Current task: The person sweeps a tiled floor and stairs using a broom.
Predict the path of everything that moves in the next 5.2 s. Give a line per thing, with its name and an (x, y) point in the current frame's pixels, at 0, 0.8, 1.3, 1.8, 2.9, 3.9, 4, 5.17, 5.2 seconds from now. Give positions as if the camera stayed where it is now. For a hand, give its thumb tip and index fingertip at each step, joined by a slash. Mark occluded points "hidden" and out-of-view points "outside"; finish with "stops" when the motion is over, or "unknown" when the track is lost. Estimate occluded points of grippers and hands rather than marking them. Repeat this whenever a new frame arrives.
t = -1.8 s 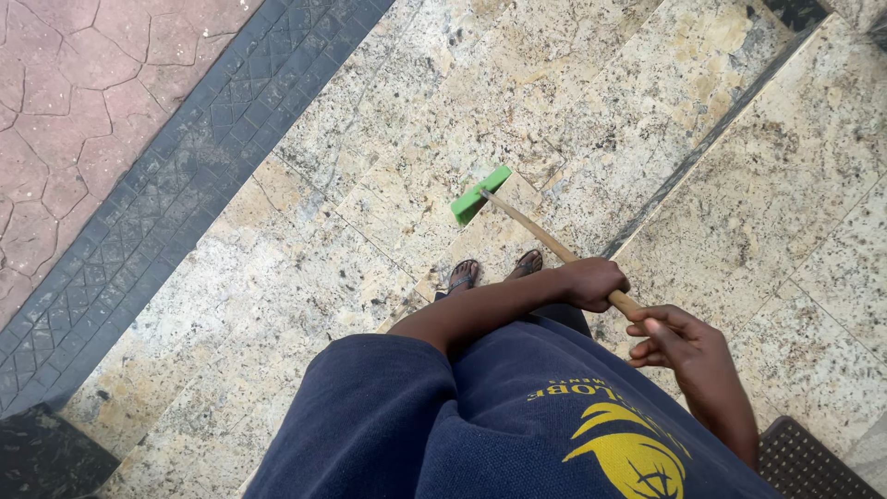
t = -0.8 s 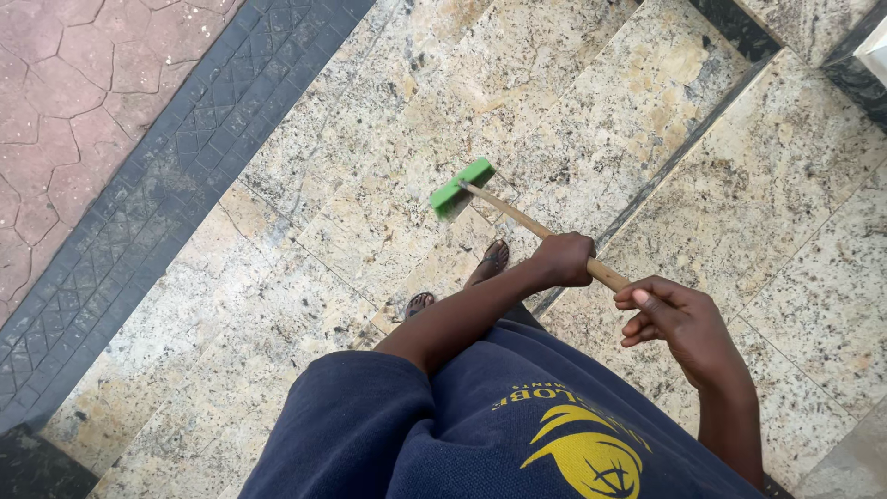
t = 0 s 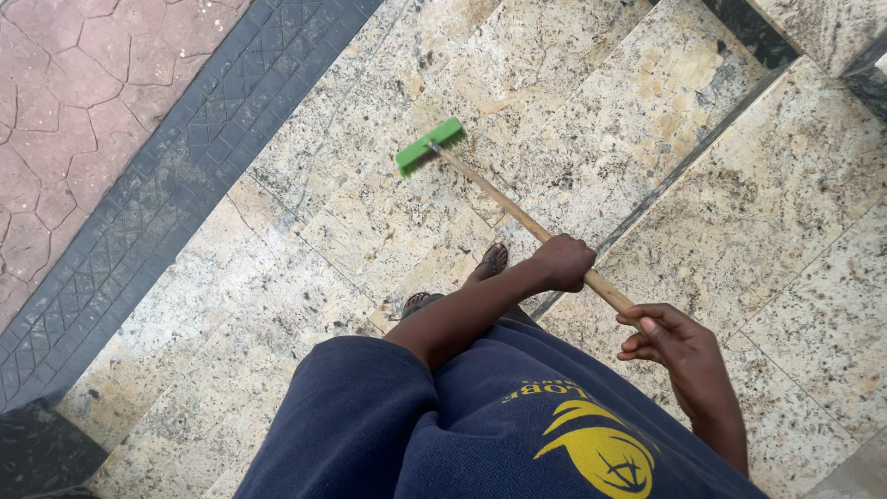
green broom with wooden handle: (506, 204) (457, 188) (441, 136) (568, 107) (556, 69) (634, 35) (642, 26) outside outside
left hand: (576, 278)/(575, 274) (513, 222)/(515, 217) (511, 189)/(516, 172) (637, 167)/(641, 165) (617, 137)/(619, 128) (693, 123)/(694, 120) (691, 112)/(695, 107) (653, 69)/(653, 68) (647, 65)/(647, 65)
right hand: (646, 320)/(628, 315) (542, 226)/(535, 227) (557, 212)/(544, 219) (708, 134)/(695, 143) (679, 71)/(664, 80) (808, 62)/(779, 74) (801, 48)/(777, 58) (763, 5)/(742, 13) (754, 4)/(733, 12)

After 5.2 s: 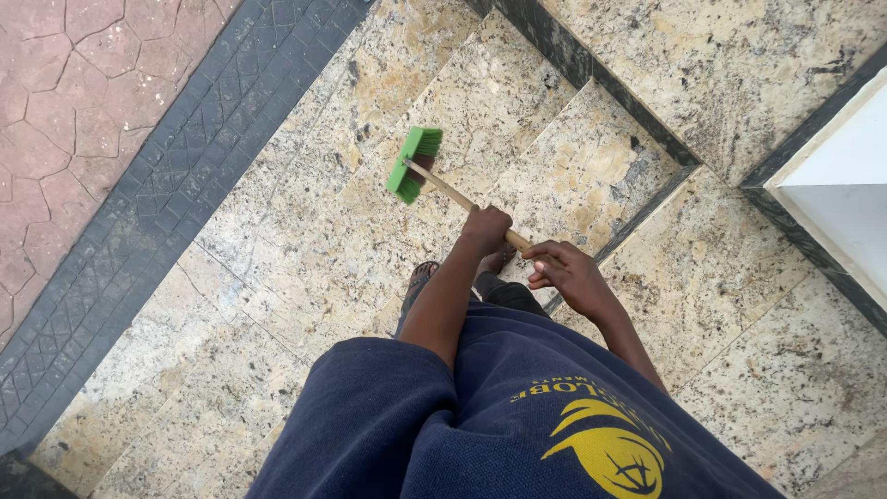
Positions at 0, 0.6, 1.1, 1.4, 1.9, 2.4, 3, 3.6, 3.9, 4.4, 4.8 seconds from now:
green broom with wooden handle: (449, 191) (484, 166) (493, 140) (507, 128) (512, 124) (439, 86) (610, 58) (607, 25) (646, 19) (617, 11) (650, 9)
left hand: (502, 236)/(503, 232) (562, 225)/(564, 222) (554, 199)/(556, 197) (595, 203)/(590, 205) (576, 181)/(580, 176) (506, 146)/(504, 144) (687, 119)/(686, 114) (716, 90)/(715, 91) (724, 90)/(729, 86) (698, 102)/(690, 94) (715, 83)/(707, 77)
right hand: (537, 260)/(527, 256) (646, 249)/(632, 241) (593, 207)/(584, 202) (685, 225)/(668, 226) (620, 167)/(609, 169) (548, 144)/(538, 142) (806, 53)/(783, 60) (885, 37)/(857, 51) (835, 24)/(812, 33) (844, 69)/(823, 77) (846, 1)/(829, 7)

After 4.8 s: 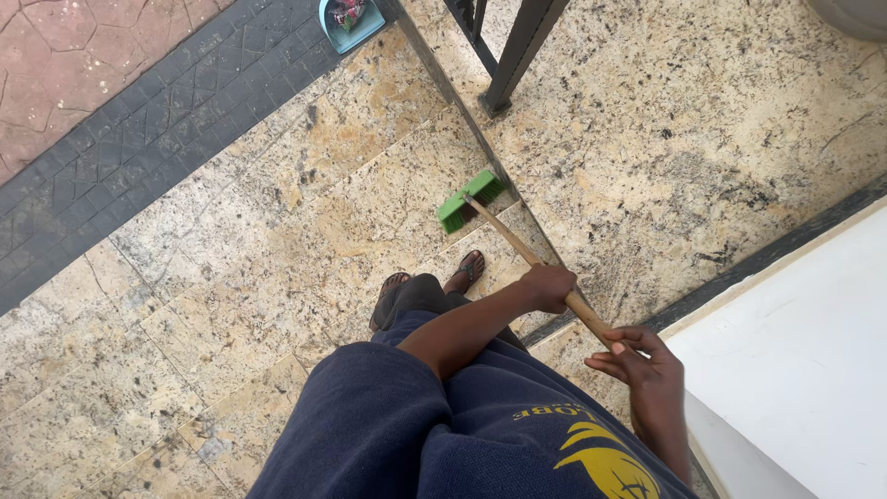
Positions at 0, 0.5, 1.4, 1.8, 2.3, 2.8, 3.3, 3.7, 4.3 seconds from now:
green broom with wooden handle: (513, 240) (462, 160) (319, 112) (315, 88) (265, 141) (223, 199) (262, 277) (198, 276) (250, 281)
left hand: (566, 304)/(563, 295) (506, 241)/(505, 232) (414, 133)/(408, 126) (402, 48)/(401, 43) (309, 83)/(307, 86) (270, 111)/(265, 118) (284, 194)/(282, 199) (239, 182)/(239, 193) (269, 206)/(267, 204)
right hand: (617, 340)/(610, 334) (544, 289)/(536, 285) (471, 125)/(466, 132) outside outside/(231, 23) (183, 75)/(197, 80) (151, 230)/(176, 229) (154, 307)/(178, 282) (145, 240)/(166, 232)

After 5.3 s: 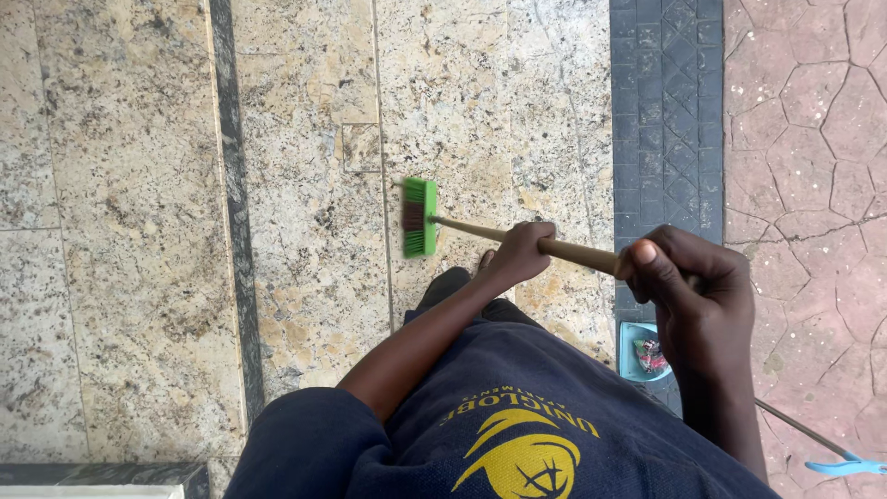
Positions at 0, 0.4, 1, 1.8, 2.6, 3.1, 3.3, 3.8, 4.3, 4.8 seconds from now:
green broom with wooden handle: (485, 231) (526, 170) (429, 111) (424, 100) (409, 36) outside outside outside outside outside
left hand: (543, 251)/(546, 252) (598, 211)/(605, 213) (529, 146)/(513, 163) (528, 140)/(500, 164) (526, 82)/(508, 108) (569, 50)/(544, 77) outside/(555, 35) (522, 10)/(507, 31) outside outside/(542, 11)
right hand: (638, 246)/(627, 272) (815, 238)/(729, 205) outside/(577, 27) (513, 9)/(498, 66) outside outside/(425, 8) outside outside outside outside

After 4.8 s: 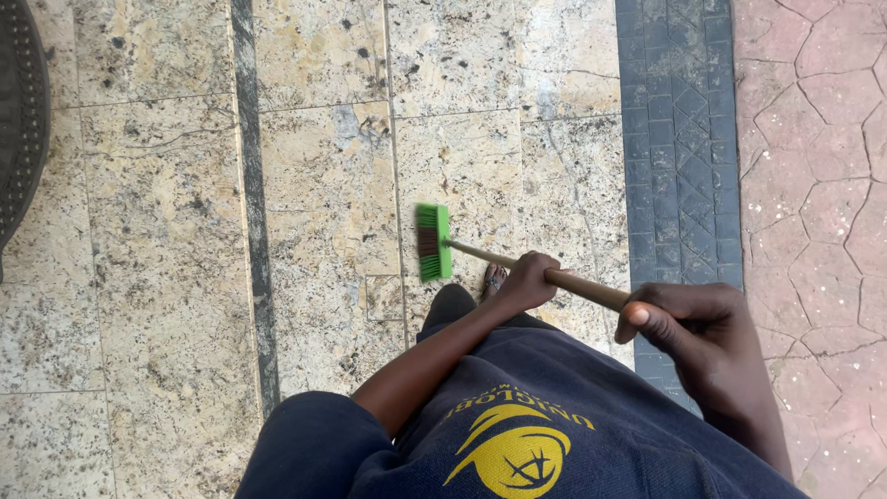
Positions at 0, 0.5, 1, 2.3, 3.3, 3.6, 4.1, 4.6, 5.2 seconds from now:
green broom with wooden handle: (492, 258) (583, 149) (428, 143) (448, 68) outside outside outside outside outside
left hand: (564, 273)/(553, 284) (674, 205)/(636, 217) (522, 179)/(514, 189) (542, 123)/(533, 135) (559, 65)/(556, 69) outside/(608, 9) (532, 2)/(533, 4) outside outside
right hand: (628, 308)/(622, 331) (634, 298)/(631, 293) (565, 104)/(555, 142) (518, 44)/(514, 59) outside outside outside outside outside

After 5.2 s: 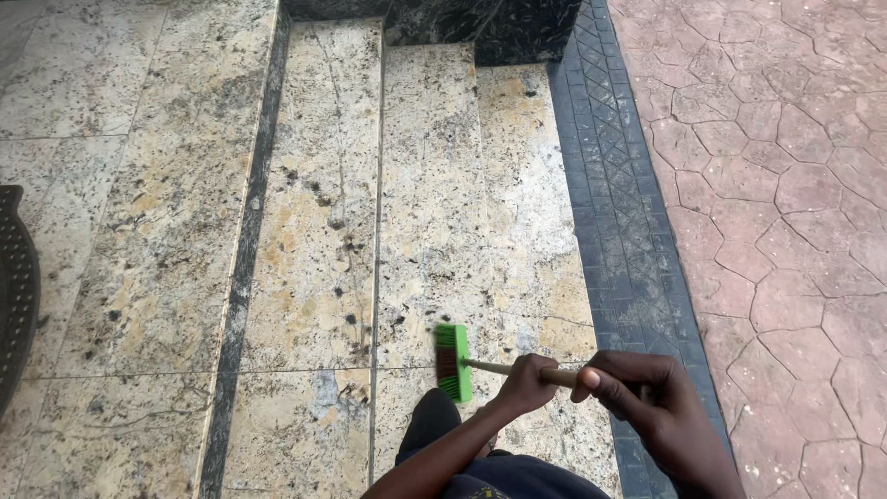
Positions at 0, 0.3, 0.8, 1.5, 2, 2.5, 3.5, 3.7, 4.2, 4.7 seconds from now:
green broom with wooden handle: (496, 367) (502, 298) (390, 258) (434, 200) (420, 229) (414, 171) (440, 102) (413, 100) (443, 95) (427, 39)
left hand: (555, 379)/(550, 385) (565, 329)/(538, 340) (463, 288)/(450, 287) (516, 235)/(496, 256) (498, 252)/(492, 259) (504, 206)/(483, 232) (530, 148)/(508, 170) (508, 127)/(491, 153) (516, 129)/(508, 137) (508, 63)/(495, 89)
right hand: (581, 376)/(580, 400) (512, 337)/(520, 352) (429, 236)/(430, 262) (407, 223)/(416, 227) (466, 162)/(462, 181) (368, 185)/(376, 184) (389, 82)/(407, 102) (455, 15)/(454, 58) outside/(473, 14) outside

